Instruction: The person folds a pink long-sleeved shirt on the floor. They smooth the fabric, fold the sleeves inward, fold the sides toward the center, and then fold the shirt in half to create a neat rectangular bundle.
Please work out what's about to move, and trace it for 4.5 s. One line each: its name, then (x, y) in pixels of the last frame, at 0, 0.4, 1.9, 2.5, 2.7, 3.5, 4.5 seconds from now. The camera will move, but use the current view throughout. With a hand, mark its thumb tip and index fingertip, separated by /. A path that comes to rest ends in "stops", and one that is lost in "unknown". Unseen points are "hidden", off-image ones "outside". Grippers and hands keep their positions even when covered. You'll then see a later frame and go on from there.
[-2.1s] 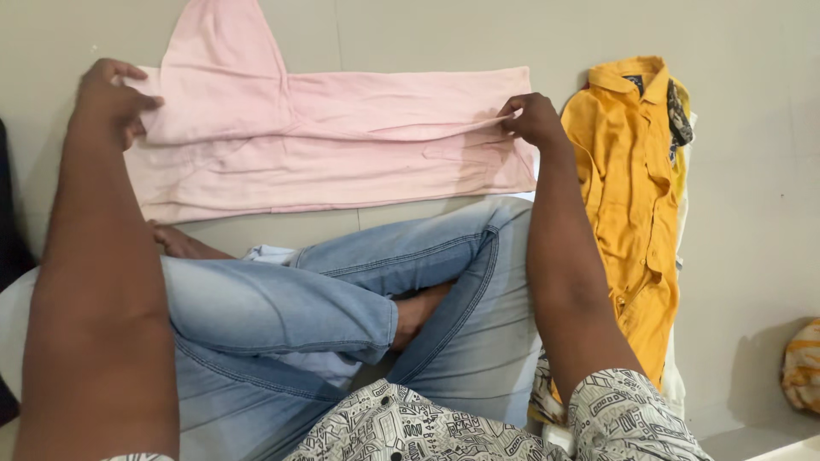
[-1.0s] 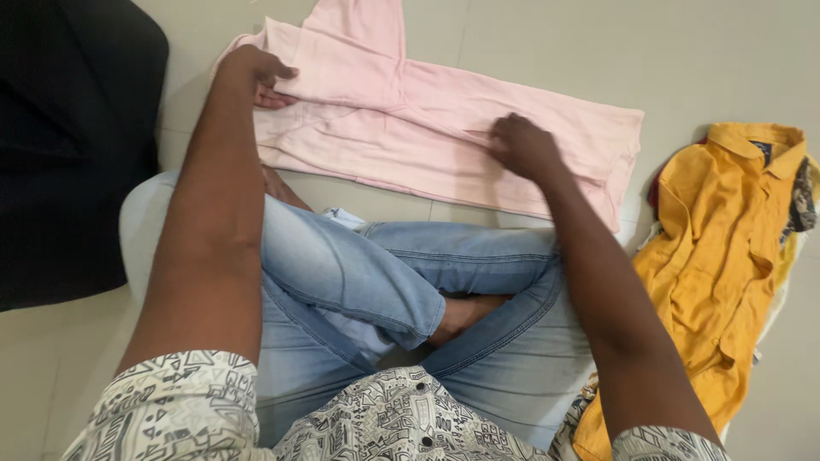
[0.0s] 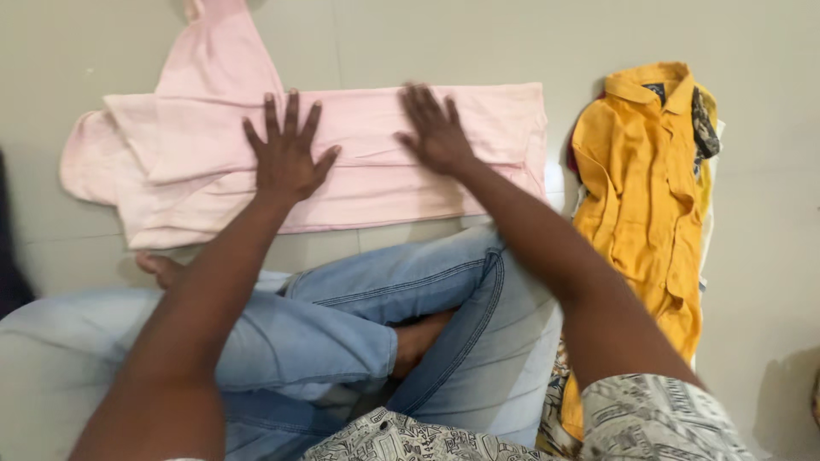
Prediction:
pink long-sleeved shirt: (336, 154) (336, 154) (314, 158) (314, 159) (314, 159) (320, 150) (306, 150)
left hand: (338, 150)/(317, 101) (337, 146)/(314, 98) (129, 101)/(91, 70) (197, 110)/(134, 96) (211, 73)/(154, 47) outside (216, 156)/(189, 152)
right hand: (401, 134)/(408, 90) (494, 100)/(517, 66) (377, 179)/(385, 155) (358, 172)/(367, 129) (353, 179)/(354, 135) (361, 105)/(387, 55) (381, 219)/(370, 198)

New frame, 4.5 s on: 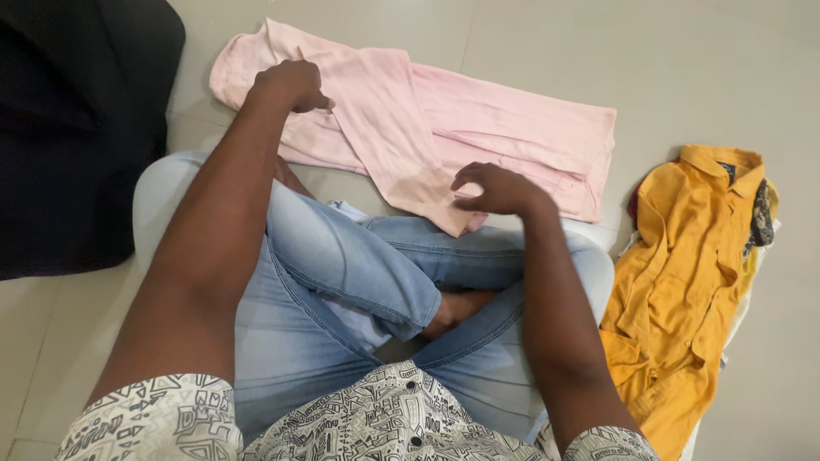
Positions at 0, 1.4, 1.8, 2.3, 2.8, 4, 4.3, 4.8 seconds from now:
pink long-sleeved shirt: (410, 128) (410, 138) (420, 133) (413, 126) (410, 120) (424, 105) (424, 105) (405, 101)
left hand: (330, 108)/(308, 96) (305, 104)/(296, 112) (305, 80)/(302, 83) (307, 91)/(298, 76) (300, 66)/(299, 66) (369, 51)/(337, 15) (359, 56)/(346, 32) (308, 57)/(301, 42)
right hand: (461, 213)/(456, 190) (455, 293)/(442, 273) (594, 137)/(594, 118) (592, 147)/(599, 131) (607, 136)/(628, 115) (526, 109)/(555, 77) (565, 102)/(575, 85) (594, 113)/(611, 109)

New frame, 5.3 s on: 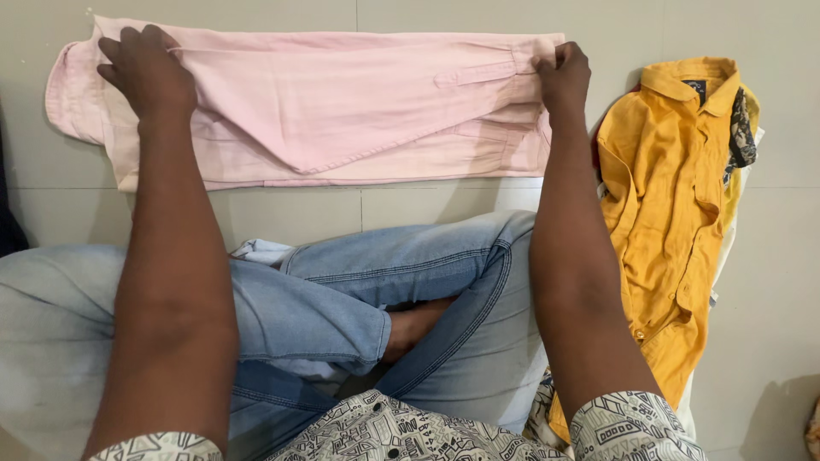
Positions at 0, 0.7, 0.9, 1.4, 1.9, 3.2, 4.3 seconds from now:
pink long-sleeved shirt: (314, 105) (337, 110) (337, 110) (337, 110) (337, 110) (329, 106) (275, 109)
left hand: (167, 61)/(166, 50) (258, 70)/(217, 29) (210, 55)/(152, 28) (269, 58)/(227, 13) (319, 100)/(284, 57) (319, 101)/(288, 60) (356, 79)/(376, 84)
right hand: (535, 60)/(550, 63) (466, 86)/(495, 49) (460, 82)/(490, 45) (417, 106)/(425, 60) (454, 78)/(472, 39) (523, 101)/(538, 80) (480, 56)/(481, 59)

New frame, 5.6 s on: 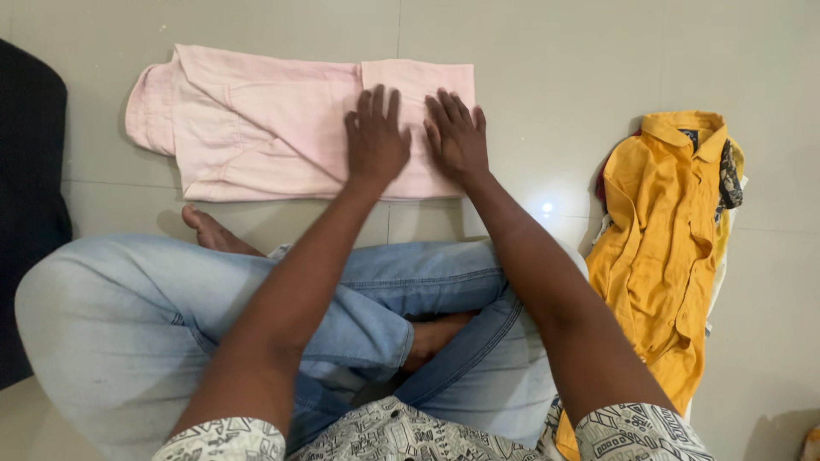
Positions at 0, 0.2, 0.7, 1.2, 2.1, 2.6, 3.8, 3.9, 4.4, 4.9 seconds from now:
left hand: (408, 128)/(389, 87) (420, 150)/(404, 106) (389, 77)/(372, 65) (406, 137)/(399, 101) stops
right hand: (427, 125)/(431, 97) (452, 97)/(467, 69) (428, 116)/(436, 86) (439, 113)/(446, 119) (454, 183)/(457, 197) (456, 184)/(459, 196) (475, 149)/(480, 157) (475, 148)/(480, 156) (473, 144)/(479, 151) (469, 140)/(478, 144)

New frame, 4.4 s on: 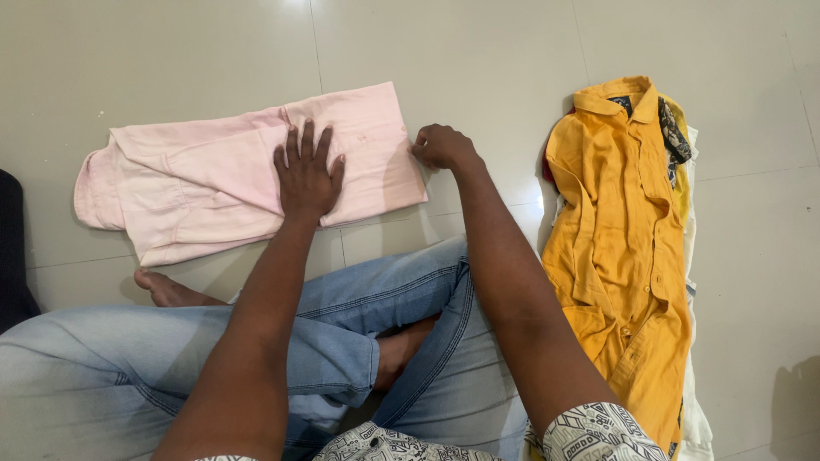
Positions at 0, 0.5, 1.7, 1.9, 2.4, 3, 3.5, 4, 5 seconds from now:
pink long-sleeved shirt: (254, 174) (253, 173) (311, 171) (385, 160) (339, 163) (323, 155) (325, 154) (314, 112) (347, 172)
left hand: (341, 159)/(327, 128) (341, 158)/(328, 126) (365, 164)/(344, 131) (362, 193)/(345, 156) (282, 144)/(318, 139) (264, 148)/(302, 133) (259, 158)/(251, 143) (232, 115)/(293, 105) (324, 166)/(340, 138)
right hand: (414, 150)/(423, 155) (411, 147)/(421, 148) (450, 135)/(455, 129) (505, 120)/(507, 117) (412, 108)/(420, 92) (349, 154)/(355, 121) (373, 131)/(397, 108) (367, 173)/(353, 150) (419, 170)/(419, 168)

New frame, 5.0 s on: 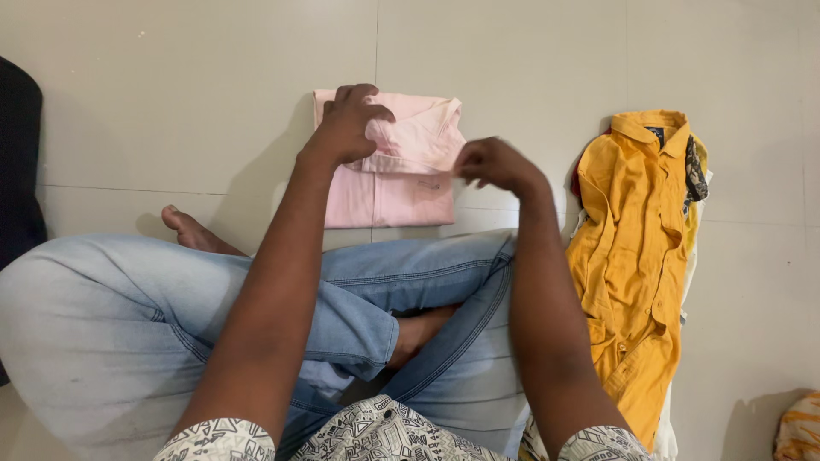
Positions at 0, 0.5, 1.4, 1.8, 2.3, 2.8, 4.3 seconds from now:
pink long-sleeved shirt: (389, 160) (388, 153) (386, 153) (388, 151) (391, 152) (384, 174) (376, 179)
left hand: (367, 148)/(389, 123) (343, 94)/(339, 92) (334, 155)/(323, 165) (340, 168)/(328, 179) (343, 171)/(329, 178) (334, 180)/(304, 170) (353, 140)/(361, 117)
right hand: (461, 174)/(461, 172) (477, 92)/(476, 92) (446, 169)/(455, 171) (443, 185)/(455, 179) (441, 182)/(445, 170) (454, 159)/(465, 170) (380, 157)/(394, 144)

